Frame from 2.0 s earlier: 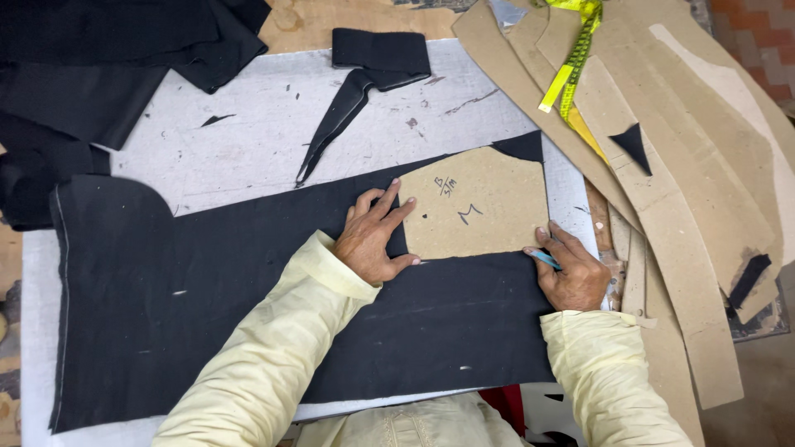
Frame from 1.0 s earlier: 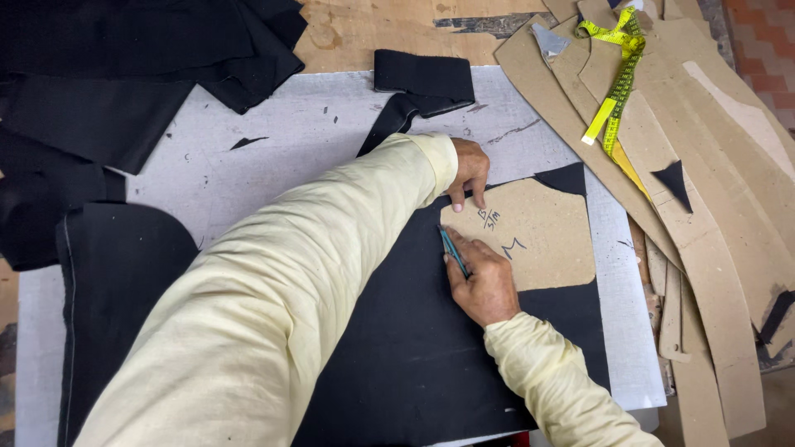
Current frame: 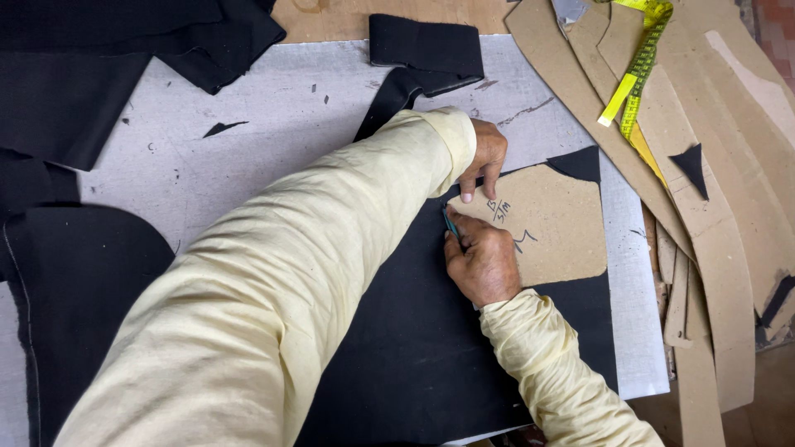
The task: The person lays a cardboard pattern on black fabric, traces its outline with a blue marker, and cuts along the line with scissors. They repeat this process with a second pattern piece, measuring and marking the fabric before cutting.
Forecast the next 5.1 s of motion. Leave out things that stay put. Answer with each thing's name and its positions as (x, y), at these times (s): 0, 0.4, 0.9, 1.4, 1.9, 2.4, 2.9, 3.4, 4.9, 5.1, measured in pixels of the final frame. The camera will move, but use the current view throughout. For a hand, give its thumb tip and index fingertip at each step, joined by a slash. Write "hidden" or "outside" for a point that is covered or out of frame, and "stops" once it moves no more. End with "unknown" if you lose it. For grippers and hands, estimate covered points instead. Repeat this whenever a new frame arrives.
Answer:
cardboard pattern marked M: (539, 226) (527, 229) (525, 231) (523, 226) (530, 203) (532, 165) (588, 179) (600, 176) (624, 117) (624, 117)
blue cutting knife: (452, 227) (459, 272) (462, 311) (461, 316) (493, 280) (515, 230) (588, 236) (710, 217) (671, 220) (689, 215)
large black fabric panel: (366, 341) (366, 341) (366, 341) (366, 341) (366, 341) (366, 341) (366, 341) (366, 341) (389, 317) (388, 322)
left hand: (464, 204)/(493, 202) (464, 203)/(491, 202) (460, 202)/(488, 199) (458, 200)/(486, 196) (472, 192)/(477, 188) (467, 212)/(467, 175) (528, 227)/(530, 185) (546, 223)/(545, 181) (505, 246)/(506, 196) (500, 246)/(502, 195)
right hand: (448, 238)/(448, 210) (455, 280)/(456, 251) (459, 317)/(460, 289) (458, 322)/(460, 293) (509, 289)/(492, 270) (496, 237)/(476, 228) (571, 243)/(554, 231) (695, 229)/(665, 216) (639, 225)/(660, 224) (648, 214)/(655, 221)

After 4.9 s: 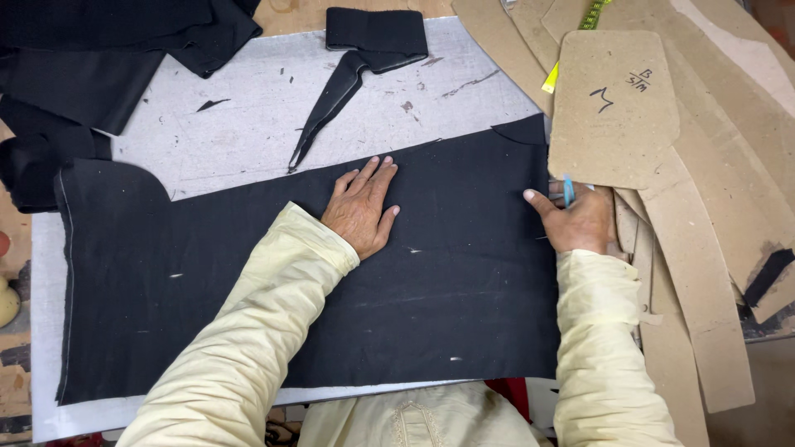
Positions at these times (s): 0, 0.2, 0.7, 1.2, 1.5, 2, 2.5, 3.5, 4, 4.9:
blue cutting knife: (568, 191) (577, 184) (544, 186) (378, 249) (371, 246) (417, 221) (467, 181) (370, 274) (291, 279) (504, 315)
large black fabric panel: (335, 286) (338, 292) (332, 288) (332, 288) (332, 288) (332, 288) (332, 288) (332, 288) (332, 288) (275, 279)
cut-out black fabric piece: hidden (478, 188) (467, 184) (467, 184) (467, 184) (467, 184) (467, 184) (353, 312) (115, 52) (73, 31)
left hand: (393, 210)/(390, 166) (388, 210)/(386, 165) (393, 220)/(395, 182) (376, 206)/(379, 170) (369, 202)/(372, 167) (375, 191)/(377, 157) (373, 201)/(376, 163) (211, 385)/(246, 343) outside (60, 334)/(7, 320)
right hand: (537, 196)/(561, 196) (538, 184)/(549, 191) (514, 202)/(528, 189) (372, 251)/(373, 228) (366, 244)/(367, 226) (402, 226)/(382, 210) (456, 194)/(463, 180) (321, 265)/(334, 272) (284, 268)/(301, 285) (455, 309)/(496, 312)

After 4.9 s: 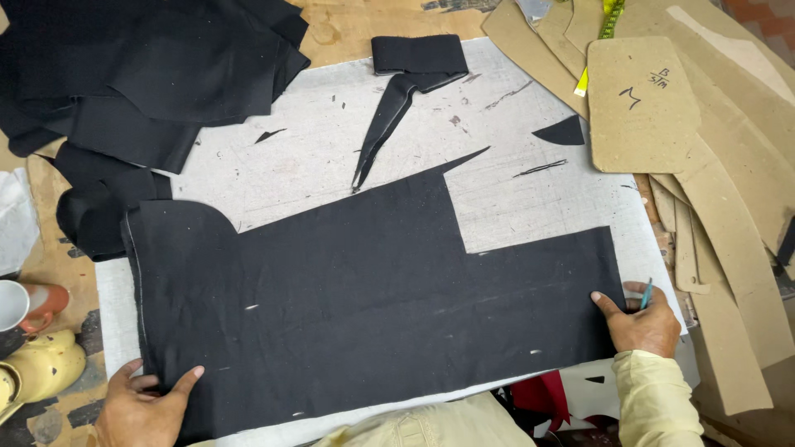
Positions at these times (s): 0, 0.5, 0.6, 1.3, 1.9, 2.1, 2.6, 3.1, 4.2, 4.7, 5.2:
blue cutting knife: (646, 296) (664, 306) (659, 309) (642, 250) (625, 192) (616, 204) (635, 240) (621, 218) (635, 181) stops
large black fabric panel: (373, 298) (389, 307) (393, 298) (343, 190) (365, 208) (361, 208) (371, 261) (368, 242) stops
long cardboard strip: (720, 217) (720, 217) (720, 217) (720, 217) (720, 217) (720, 217) (720, 217) (720, 217) (720, 217) (792, 172) (747, 207)
left hand: (197, 379)/(141, 372) (205, 371)/(146, 367) (201, 368)/(151, 368) outside (140, 263)/(121, 253) (158, 285)/(133, 295) (167, 337)/(162, 354) (192, 324)/(162, 327) (389, 260)/(366, 209) (412, 283)/(366, 238) (396, 289)/(351, 244)
right hand: (594, 297)/(630, 295) (627, 303)/(633, 305) (624, 303)/(635, 305) (633, 189)/(638, 193) (585, 182)/(600, 177) (590, 194)/(610, 190) (611, 232)/(620, 232) (609, 218)/(618, 212) (609, 248)/(664, 199) (769, 240)/outside (776, 337)/outside

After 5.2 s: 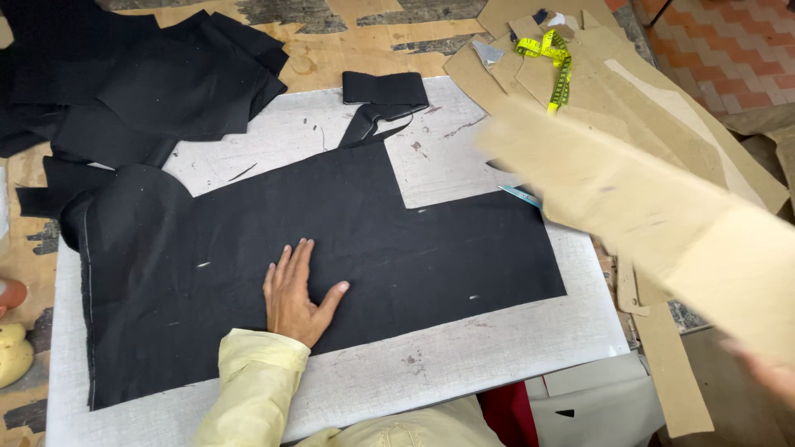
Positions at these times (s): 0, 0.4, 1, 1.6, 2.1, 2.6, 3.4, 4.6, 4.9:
long cardboard strip: (658, 223) (317, 295) (314, 280) (323, 266) (353, 244) (366, 242) (353, 247) (356, 244) (347, 254)
left hand: (342, 283)/(305, 241) (99, 348)/(126, 311) (133, 325)/(114, 312) (149, 322)/(127, 305) (192, 314)/(161, 289) (190, 315)/(172, 296) (190, 316)/(175, 303) (188, 320)/(174, 303) (191, 316)/(182, 301)
right hand: (653, 322)/(703, 238) (372, 323)/(350, 250) (583, 202)/(586, 184) (501, 249)/(504, 221) (517, 233)/(519, 209) (523, 229)/(518, 214) (525, 226)/(525, 210) (530, 225)/(532, 215) (598, 238)/(590, 220)

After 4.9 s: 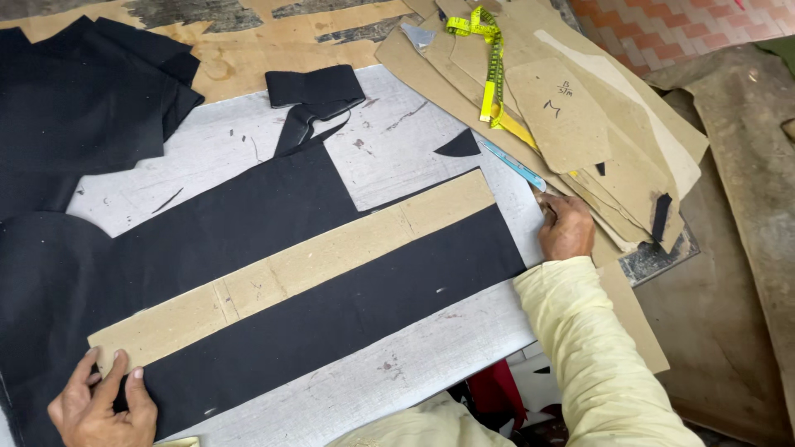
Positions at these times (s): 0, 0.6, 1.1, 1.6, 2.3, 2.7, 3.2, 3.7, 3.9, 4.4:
long cardboard strip: (304, 267) (327, 252) (319, 254) (278, 266) (286, 262) (300, 262) (311, 265) (319, 254) (335, 248) (273, 277)
left hand: (139, 368)/(124, 354) (155, 362)/(120, 322) (144, 361)/(112, 330) (128, 362)/(101, 347) (132, 359)/(101, 346) (146, 358)/(119, 343) (154, 358)/(128, 350) (131, 355)/(89, 335) (90, 369)/(24, 341) (41, 409)/(21, 366)
right hand: (550, 210)/(540, 194) (510, 203)/(510, 201) (446, 206)/(449, 203) (109, 317)/(91, 318) (178, 290)/(159, 292) (351, 218)/(334, 222) (480, 172)/(462, 170) (485, 183)/(482, 180) (480, 191)/(476, 188) (432, 198)/(430, 199)

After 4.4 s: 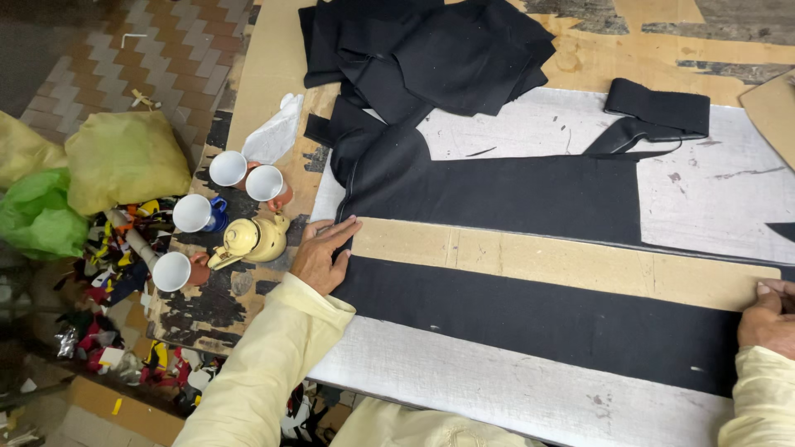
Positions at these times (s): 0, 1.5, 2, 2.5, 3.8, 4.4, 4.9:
long cardboard strip: (553, 261) (529, 256) (516, 251) (533, 264) (499, 309) (531, 313) (533, 317)
left hand: (350, 257)/(359, 223) (344, 253)/(340, 229) (346, 257)/(343, 221) (357, 265)/(356, 227) (342, 307)/(348, 275) (342, 307)/(351, 274) (331, 314)/(345, 282)
right hand: (766, 276)/(761, 276) (350, 215)/(342, 208) (638, 266)/(619, 260) (722, 282)/(768, 289) (749, 374)/(764, 379) (738, 363)/(757, 368) (733, 354)/(753, 364)

